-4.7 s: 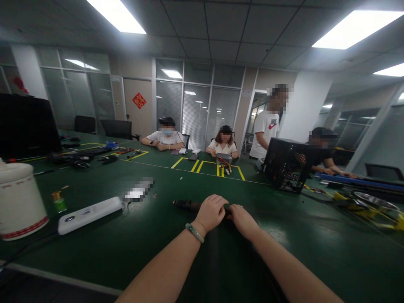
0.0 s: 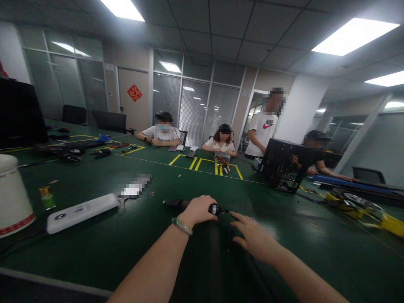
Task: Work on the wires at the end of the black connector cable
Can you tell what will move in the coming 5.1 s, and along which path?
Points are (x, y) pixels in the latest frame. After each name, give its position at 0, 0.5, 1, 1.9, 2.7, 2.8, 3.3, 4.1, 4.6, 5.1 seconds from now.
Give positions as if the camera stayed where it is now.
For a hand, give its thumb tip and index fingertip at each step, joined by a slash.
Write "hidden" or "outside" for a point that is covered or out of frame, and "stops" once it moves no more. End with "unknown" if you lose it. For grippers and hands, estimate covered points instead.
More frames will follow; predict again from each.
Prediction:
left hand: (218, 220)/(217, 206) (223, 223)/(223, 207) (223, 217)/(223, 214) stops
right hand: (236, 239)/(231, 229) (243, 246)/(239, 238) (240, 229)/(239, 228) (231, 216)/(229, 216) stops

